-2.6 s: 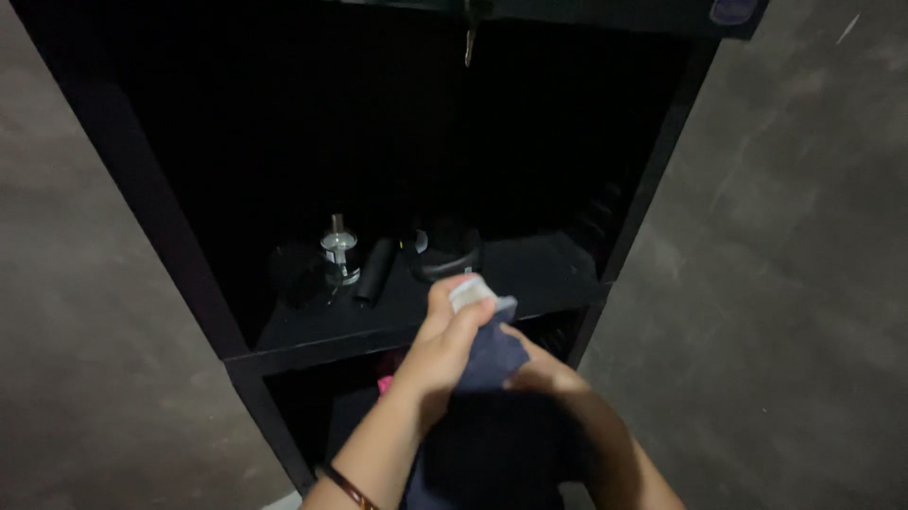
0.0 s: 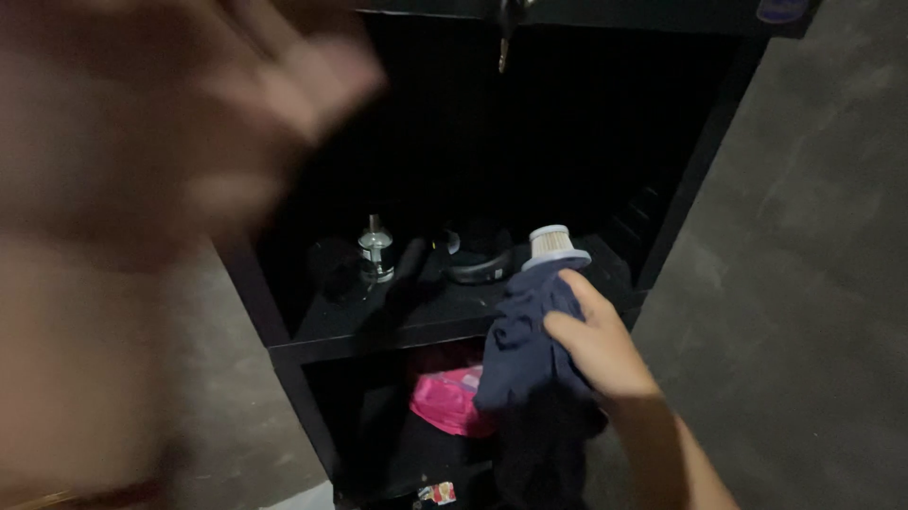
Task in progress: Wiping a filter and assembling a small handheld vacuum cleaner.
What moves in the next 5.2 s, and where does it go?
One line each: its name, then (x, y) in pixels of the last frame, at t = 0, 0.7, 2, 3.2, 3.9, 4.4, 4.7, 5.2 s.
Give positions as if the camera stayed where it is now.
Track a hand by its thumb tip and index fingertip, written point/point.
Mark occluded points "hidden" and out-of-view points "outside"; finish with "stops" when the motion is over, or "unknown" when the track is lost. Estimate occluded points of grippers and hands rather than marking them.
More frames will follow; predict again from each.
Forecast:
white round pleated filter: (553, 248) (536, 293) (509, 321) (444, 345) (476, 300) (539, 290) (544, 287) (519, 277)
navy blue cloth: (536, 361) (542, 404) (573, 296) (582, 209) (578, 261) stops
right hand: (549, 318)/(537, 278) (579, 369)/(532, 317) (587, 321)/(574, 287) (578, 214)/(606, 171) (474, 299)/(470, 261) (517, 325)/(532, 274) (515, 318)/(535, 266) (499, 301)/(533, 242)

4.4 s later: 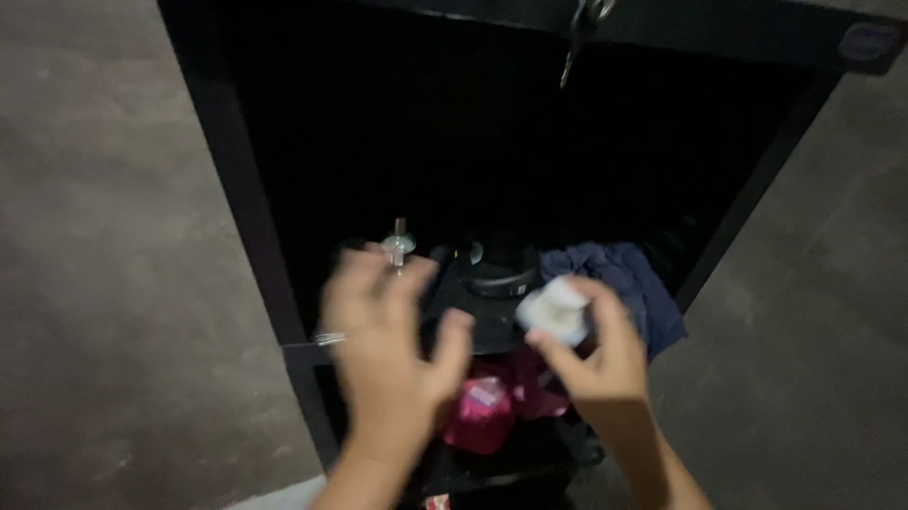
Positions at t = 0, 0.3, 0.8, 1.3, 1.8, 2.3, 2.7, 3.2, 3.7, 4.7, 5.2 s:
white round pleated filter: (555, 312) (559, 308) (536, 297) (524, 275) (515, 302) (500, 320) (524, 303) (499, 311) (514, 286) (486, 316) (513, 294)
left hand: (455, 319)/(415, 266) (290, 257)/(198, 205) (275, 260)/(202, 202) (284, 254)/(210, 194) (287, 253)/(221, 199) (277, 255)/(208, 201) (281, 254)/(217, 200) (277, 252)/(213, 198) (283, 248)/(208, 197) (279, 258)/(206, 206) (282, 258)/(202, 205)
right hand: (528, 345)/(548, 294) (526, 337)/(552, 286) (512, 319)/(554, 263) (494, 303)/(509, 256) (498, 331)/(507, 281) (494, 333)/(505, 285) (549, 298)/(547, 267) (491, 327)/(502, 278) (539, 274)/(518, 271) (484, 323)/(490, 277) (494, 319)/(502, 275)

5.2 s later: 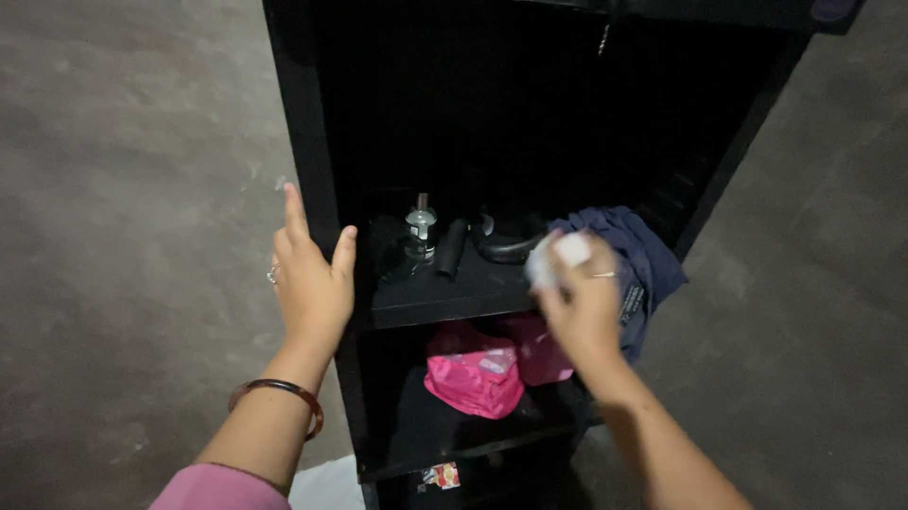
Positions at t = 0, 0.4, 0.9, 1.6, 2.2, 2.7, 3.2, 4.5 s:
white round pleated filter: (558, 261) (530, 281) (558, 266) (556, 280) (584, 265) (643, 356) (644, 370) (668, 311)
black vacuum body with yellow button: (508, 234) (508, 234) (508, 234) (508, 234) (541, 215) (594, 271) (594, 286) (554, 268)
left hand: (354, 233)/(284, 186) (350, 231)/(274, 185) (350, 234)/(286, 205) (336, 249)/(306, 223) (383, 298)/(293, 258) (568, 295)/(556, 282) (582, 330)/(566, 291) (540, 323)/(522, 292)
right hand: (539, 286)/(548, 243) (522, 294)/(529, 246) (552, 273)/(557, 235) (546, 253)/(547, 243) (556, 249)/(559, 230) (606, 366)/(604, 335) (602, 380)/(599, 354) (712, 295)/(681, 275)

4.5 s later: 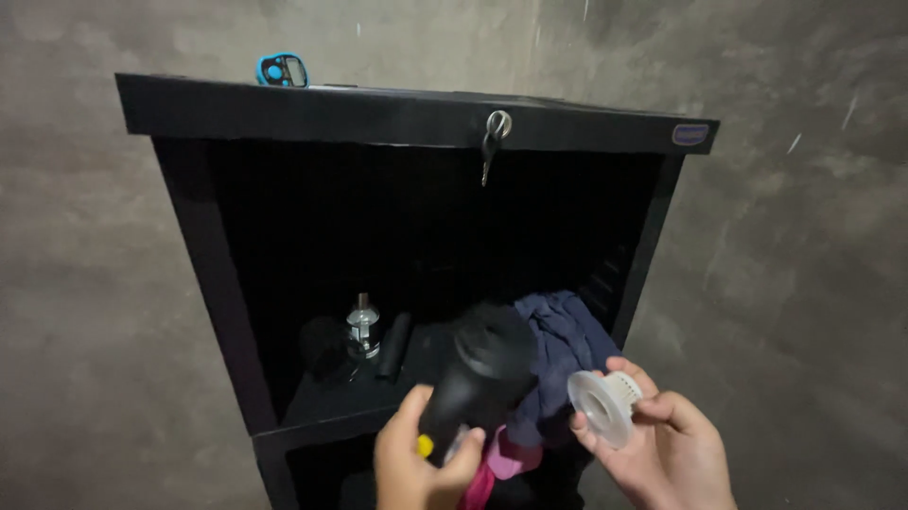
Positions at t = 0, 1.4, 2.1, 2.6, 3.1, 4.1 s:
white round pleated filter: (606, 404) (543, 371) (570, 355) (532, 360) (477, 326) (473, 333)
black vacuum body with yellow button: (472, 390) (471, 415) (478, 428) (474, 431) (376, 449) (327, 486)
translucent dust cup with brush nozzle: (328, 348) (328, 348) (328, 348) (328, 348) (328, 348) (376, 335)
left hand: (476, 435)/(456, 402) (468, 461)/(443, 427) (466, 468)/(442, 433) (462, 466)/(441, 435) (367, 479)/(356, 478) (330, 509)/(318, 507)
right hand: (642, 386)/(613, 364) (563, 383)/(543, 335) (592, 351)/(576, 317) (534, 376)/(538, 356) (473, 342)/(483, 322) (394, 327)/(400, 326)

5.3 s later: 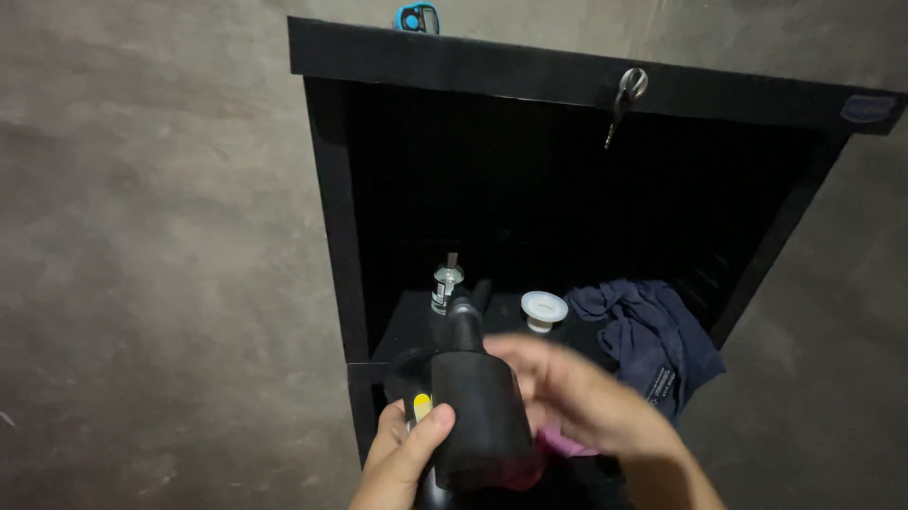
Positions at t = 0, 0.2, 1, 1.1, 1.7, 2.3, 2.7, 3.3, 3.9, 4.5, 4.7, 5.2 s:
white round pleated filter: (543, 310) (548, 311) (553, 449) (559, 454) (529, 476) (542, 470) (548, 447) (543, 431) (552, 420) (543, 414) (522, 429) (511, 425)
black vacuum body with yellow button: (414, 397) (428, 419) outside outside outside (436, 486) (439, 453) (430, 443) (434, 439) (412, 442) (422, 448) (414, 449)
translucent dust cup with brush nozzle: (478, 404) (476, 414) (492, 457) (496, 459) (508, 433) (506, 429) (517, 430) (506, 415) (516, 417) (490, 412) (488, 420) (479, 414)
left hand: (440, 406)/(434, 400) (425, 406)/(440, 415) (445, 421)/(492, 437) (450, 422)/(496, 436) (465, 415)/(511, 445) (488, 430)/(467, 486) (514, 448)/(466, 457) (494, 454)/(487, 428) (474, 400)/(460, 415) (436, 383)/(456, 399) (441, 383)/(478, 407) (432, 384)/(461, 400)
right hand: (512, 374)/(488, 357) (546, 324)/(562, 296) (561, 491)/(571, 401) (566, 498)/(581, 389) (545, 489)/(541, 471) (553, 461)/(569, 415) (547, 442)/(559, 404) (564, 454)/(540, 436) (576, 434)/(542, 416) (562, 439)/(554, 424) (540, 463)/(533, 448) (522, 460)/(522, 435)

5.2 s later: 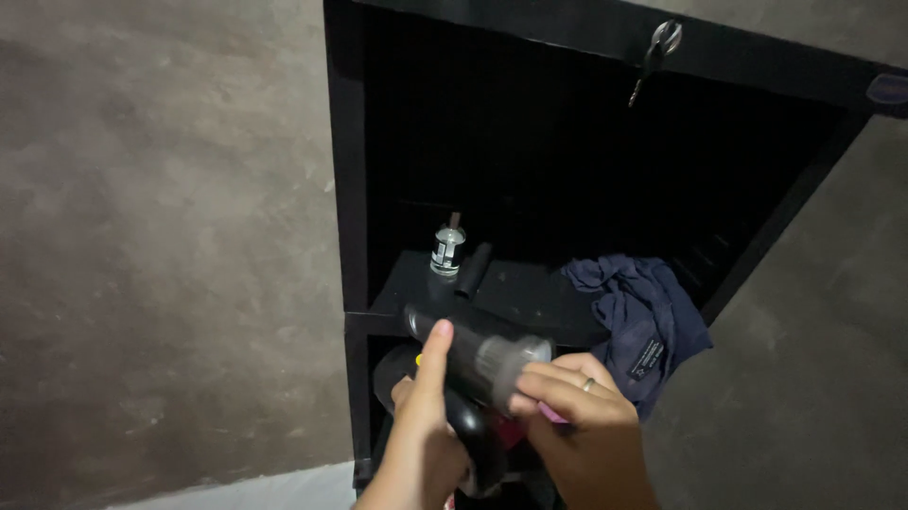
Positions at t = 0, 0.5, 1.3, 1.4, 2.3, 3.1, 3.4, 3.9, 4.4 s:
white round pleated filter: (508, 368) (511, 388) hidden hidden (573, 403) (584, 305) (592, 311) (595, 315) (599, 303)
black vacuum body with yellow button: (411, 390) (464, 446) (421, 359) (424, 353) (450, 343) (507, 388) (522, 389) (528, 386) (538, 370)
translucent dust cup with brush nozzle: (478, 357) (486, 370) (535, 398) (537, 395) (569, 382) (613, 282) (620, 291) (619, 292) (622, 279)
left hand: (433, 329)/(458, 348) (440, 331)/(484, 361) (514, 366)/(453, 364) (514, 360)/(446, 357) (492, 351)/(467, 344) (500, 463)/(491, 401) (514, 475)/(510, 404) (529, 469)/(527, 400) (520, 444)/(529, 382)
right hand: (516, 401)/(518, 378) (528, 389)/(521, 342) (544, 397)/(543, 358) (538, 399)/(543, 356) (611, 397)/(542, 371) (626, 304)/(611, 254) (636, 320)/(598, 237) (645, 319)/(592, 251) (633, 291)/(613, 257)

